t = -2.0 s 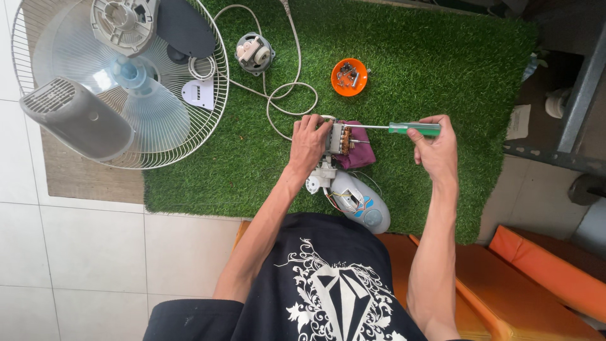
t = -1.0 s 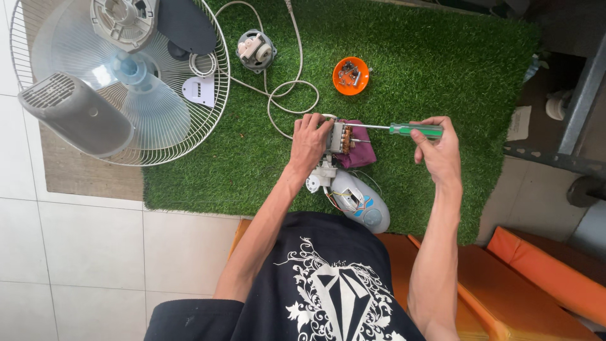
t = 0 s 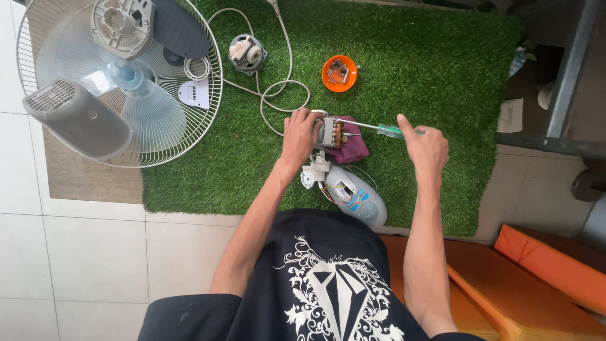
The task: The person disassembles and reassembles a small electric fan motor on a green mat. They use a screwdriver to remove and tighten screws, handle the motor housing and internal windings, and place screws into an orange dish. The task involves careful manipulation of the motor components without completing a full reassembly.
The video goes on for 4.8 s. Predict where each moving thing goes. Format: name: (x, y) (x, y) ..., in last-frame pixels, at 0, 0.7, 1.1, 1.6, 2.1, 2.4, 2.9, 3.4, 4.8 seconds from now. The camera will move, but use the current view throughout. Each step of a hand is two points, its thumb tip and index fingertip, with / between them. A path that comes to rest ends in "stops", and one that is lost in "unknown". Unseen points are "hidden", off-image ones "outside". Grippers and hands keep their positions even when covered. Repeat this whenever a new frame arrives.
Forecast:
green-handled screwdriver: (383, 130) (377, 143) (371, 148) (361, 184) (365, 183) (367, 180) (368, 177) (371, 166) (370, 156)
left hand: (321, 123)/(321, 115) (316, 129)/(310, 121) (316, 151)/(313, 146) (316, 152)/(314, 147) (316, 151)/(314, 149) (317, 151)/(314, 149) (316, 151)/(314, 149) (316, 153)/(313, 151) (309, 154)/(311, 152)
right hand: (402, 118)/(411, 136) (379, 156)/(391, 156) (383, 157)/(372, 161) (368, 192)/(375, 181) (373, 189)/(380, 182) (376, 186)/(382, 181) (378, 183)/(383, 178) (386, 174)/(398, 164) (389, 155)/(394, 151)

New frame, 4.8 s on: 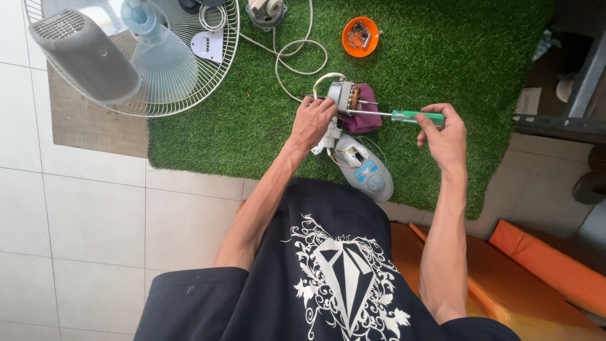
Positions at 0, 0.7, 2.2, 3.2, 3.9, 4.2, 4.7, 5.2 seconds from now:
green-handled screwdriver: (398, 116) (396, 114) (410, 118) (399, 119) stops
fan motor with copper windings: (345, 98) (343, 95) (354, 91) (311, 99) (313, 101) (322, 91) (332, 88) (334, 88)
left hand: (331, 113)/(332, 111) (330, 114)/(331, 112) (368, 102)/(337, 84) (306, 104)/(298, 83) (317, 103)/(301, 83) (329, 92)/(301, 83) (290, 97)/(286, 93) (303, 90)/(303, 91)
right hand: (418, 116)/(423, 113) (414, 117)/(422, 112) (410, 138)/(425, 132) (324, 113)/(330, 105) (330, 110)/(330, 100) (340, 113)/(339, 101) (346, 113)/(348, 107) (354, 85)/(348, 92)

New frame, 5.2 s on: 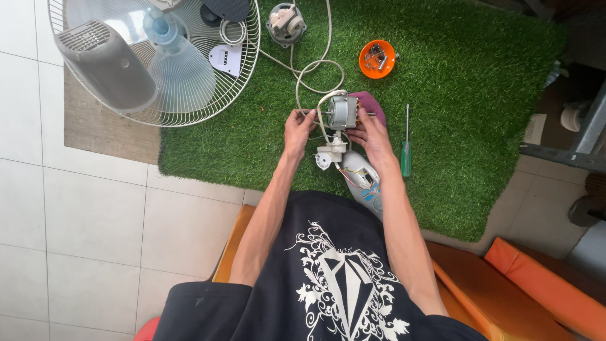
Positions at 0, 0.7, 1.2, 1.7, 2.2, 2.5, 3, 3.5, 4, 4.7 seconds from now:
fan motor with copper windings: (344, 113) (340, 121) (352, 122) (365, 122) (353, 117) (342, 124) (342, 121) (342, 115) (335, 118) (323, 118)
left hand: (312, 111)/(311, 112) (304, 115)/(306, 116) (315, 110)/(324, 110) (330, 115)/(320, 98) (323, 115)/(323, 110) (317, 122)/(317, 113) (317, 125)/(320, 123) (333, 97)/(328, 92) (325, 96)/(323, 100) (307, 103)/(315, 105)
right hand: (363, 113)/(356, 117) (361, 119)/(358, 112) (359, 126)/(359, 113) (360, 127)/(378, 115) (333, 128)/(373, 110) (322, 133)/(362, 112) (318, 129)/(358, 106) (344, 117)/(356, 106) (345, 90)/(338, 102) (330, 98)/(332, 104)

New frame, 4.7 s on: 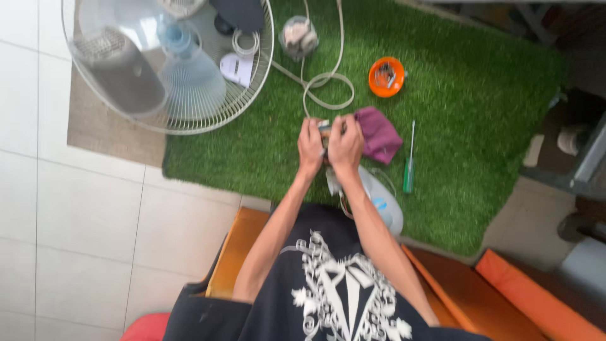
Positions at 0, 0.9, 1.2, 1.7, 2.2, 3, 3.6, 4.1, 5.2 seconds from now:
fan motor with copper windings: (328, 139) (335, 140) (335, 136) (338, 129) (338, 126) (358, 143) (342, 156) (341, 148) (362, 157)
left hand: (311, 123)/(320, 124) (325, 118)/(322, 119) (325, 113)/(324, 113) (329, 108)/(329, 108) (331, 109)/(326, 105) (335, 133)/(332, 130) (325, 139)/(320, 145) (328, 136)/(315, 126) (336, 141)/(337, 129)
right hand: (336, 121)/(337, 126) (343, 124)/(339, 126) (344, 121)/(339, 121) (349, 116)/(342, 115) (347, 111)/(340, 112) (372, 127)/(358, 122) (364, 128)/(338, 131) (366, 129)/(350, 127) (384, 137)/(356, 131)

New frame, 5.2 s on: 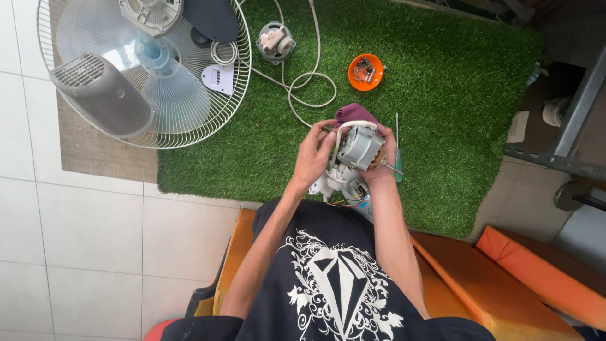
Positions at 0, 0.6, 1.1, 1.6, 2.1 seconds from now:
fan motor with copper windings: (362, 149) (351, 137) (348, 140) stops
left hand: (334, 135)/(335, 123) (359, 161)/(333, 121) (359, 161)/(331, 120) (355, 154)/(332, 119) (353, 156)/(332, 122)
right hand: (382, 126)/(354, 122) (374, 114)/(351, 109) (371, 115)/(357, 119) stops

